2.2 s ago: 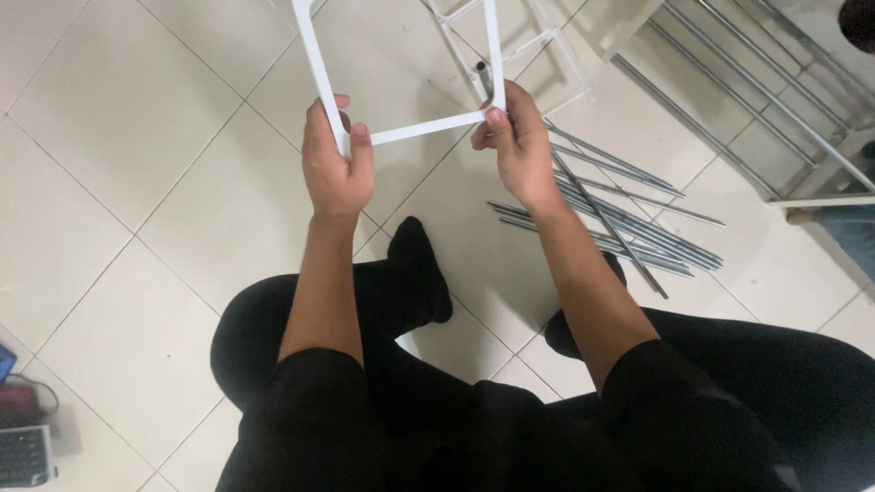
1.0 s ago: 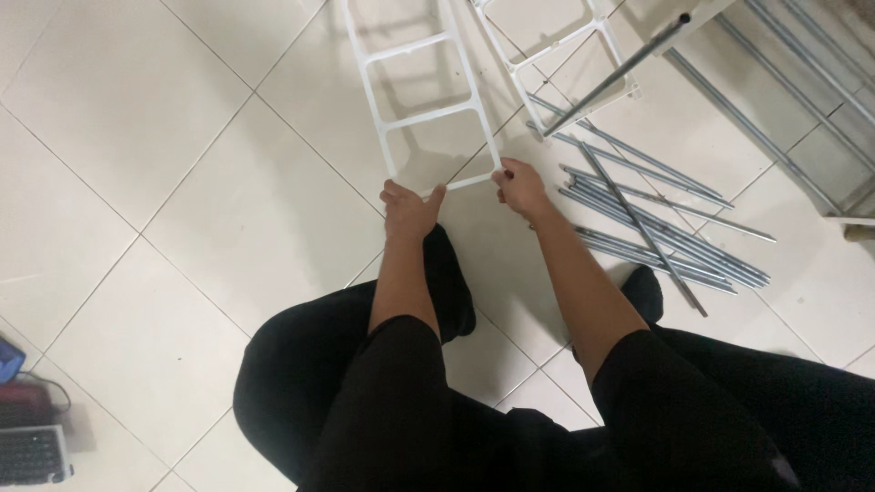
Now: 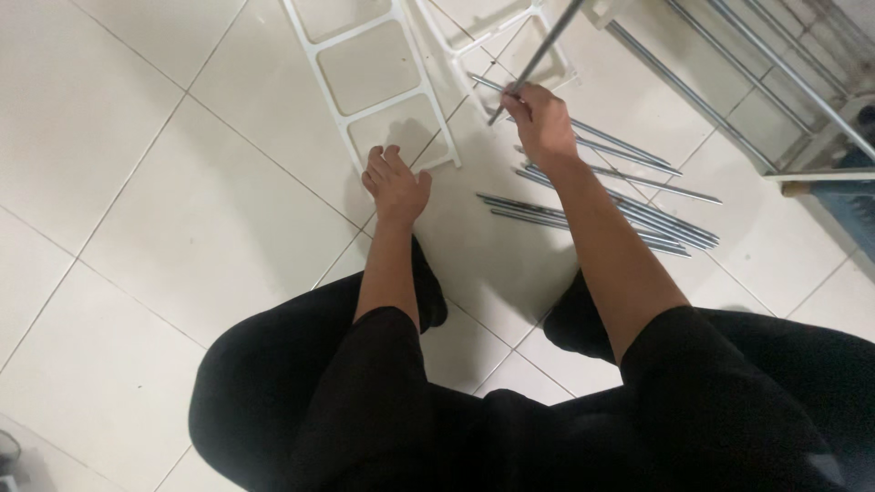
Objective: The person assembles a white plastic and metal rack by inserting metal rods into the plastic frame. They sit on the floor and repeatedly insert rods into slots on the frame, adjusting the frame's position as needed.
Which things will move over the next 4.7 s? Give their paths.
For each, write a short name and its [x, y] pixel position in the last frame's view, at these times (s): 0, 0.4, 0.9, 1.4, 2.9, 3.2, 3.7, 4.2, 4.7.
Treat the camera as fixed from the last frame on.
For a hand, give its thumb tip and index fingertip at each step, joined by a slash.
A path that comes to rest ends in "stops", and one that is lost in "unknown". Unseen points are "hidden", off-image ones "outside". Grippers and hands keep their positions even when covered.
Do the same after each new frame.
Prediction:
white plastic ladder-shaped frame: [489, 27] [478, 38] [399, 46] [483, 27] [595, 22] [590, 23] [405, 20] [385, 38] [361, 61]
silver metal rod: [543, 49] [631, 96] hidden hidden hidden hidden outside [745, 194] [649, 185]
left hand: [425, 176]/[392, 148] [462, 97]/[445, 91] [458, 147]/[449, 140] [524, 201]/[521, 193] [588, 181]/[573, 167] [585, 170]/[567, 150] [471, 136]/[452, 111] [459, 165]/[434, 148] [461, 174]/[429, 153]
right hand: [507, 100]/[511, 94] [542, 31]/[533, 30] [655, 93]/[643, 121] [648, 234]/[672, 205] [583, 222]/[605, 217] [579, 223]/[591, 224] [594, 187]/[602, 176] [546, 191]/[551, 189] [543, 176]/[546, 167]

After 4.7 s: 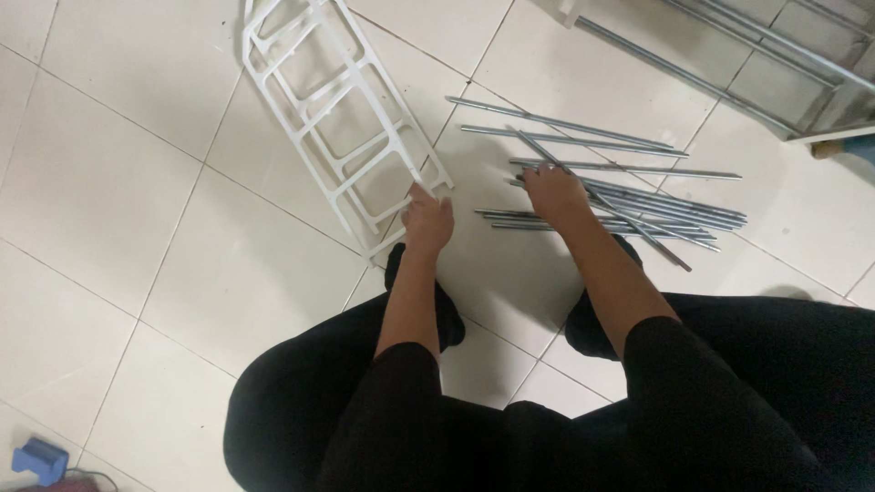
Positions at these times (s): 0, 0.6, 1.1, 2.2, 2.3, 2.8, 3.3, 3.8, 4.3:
white plastic ladder-shaped frame: [331, 116] [316, 113] [316, 107] [316, 107] [316, 107] [322, 106] [358, 96] [373, 92] [361, 79]
bunch of silver metal rods: [618, 209] [618, 209] [609, 209] [597, 213] [597, 213] [588, 190] [575, 170] [569, 190] [569, 190]
silver metal rod: hidden hidden hidden hidden hidden hidden hidden [559, 137] [544, 87]
left hand: [449, 202]/[415, 188] [450, 204]/[414, 170] [431, 200]/[419, 184] [433, 212]/[426, 194] [442, 212]/[427, 199] [438, 201]/[422, 196] [440, 206]/[424, 190] [444, 207]/[427, 186] [396, 146]/[392, 159]
right hand: [532, 192]/[535, 181] [556, 193]/[572, 156] [577, 195]/[581, 177] [548, 228]/[557, 166] [553, 226]/[555, 177] [546, 183]/[544, 157] [519, 182]/[538, 125] [572, 149]/[572, 136] [546, 108]/[552, 88]

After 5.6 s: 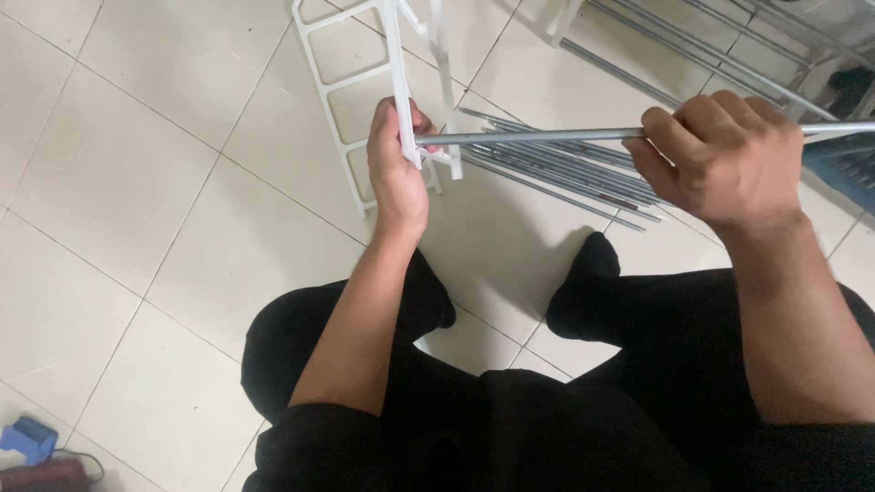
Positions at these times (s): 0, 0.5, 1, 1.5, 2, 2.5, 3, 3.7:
white plastic ladder-shaped frame: [417, 48] [423, 47] [422, 45] [450, 51] [459, 53] [474, 52] [477, 55] [451, 47]
silver metal rod: [649, 133] [654, 137] [659, 147] [669, 160] [672, 156] [689, 167] [692, 157] [678, 127]
left hand: [387, 108]/[414, 124] [400, 111]/[422, 129] [413, 121]/[437, 134] [443, 127]/[464, 138] [449, 127]/[470, 138] [477, 149]/[491, 160] [472, 148]/[489, 163] [456, 134]/[473, 144]
right hand: [634, 132]/[664, 129] [624, 139]/[651, 131] [601, 146]/[618, 147] [533, 159]/[568, 164] [533, 159]/[557, 160] [525, 180]/[554, 184] [515, 180]/[538, 172] [528, 154]/[559, 147]

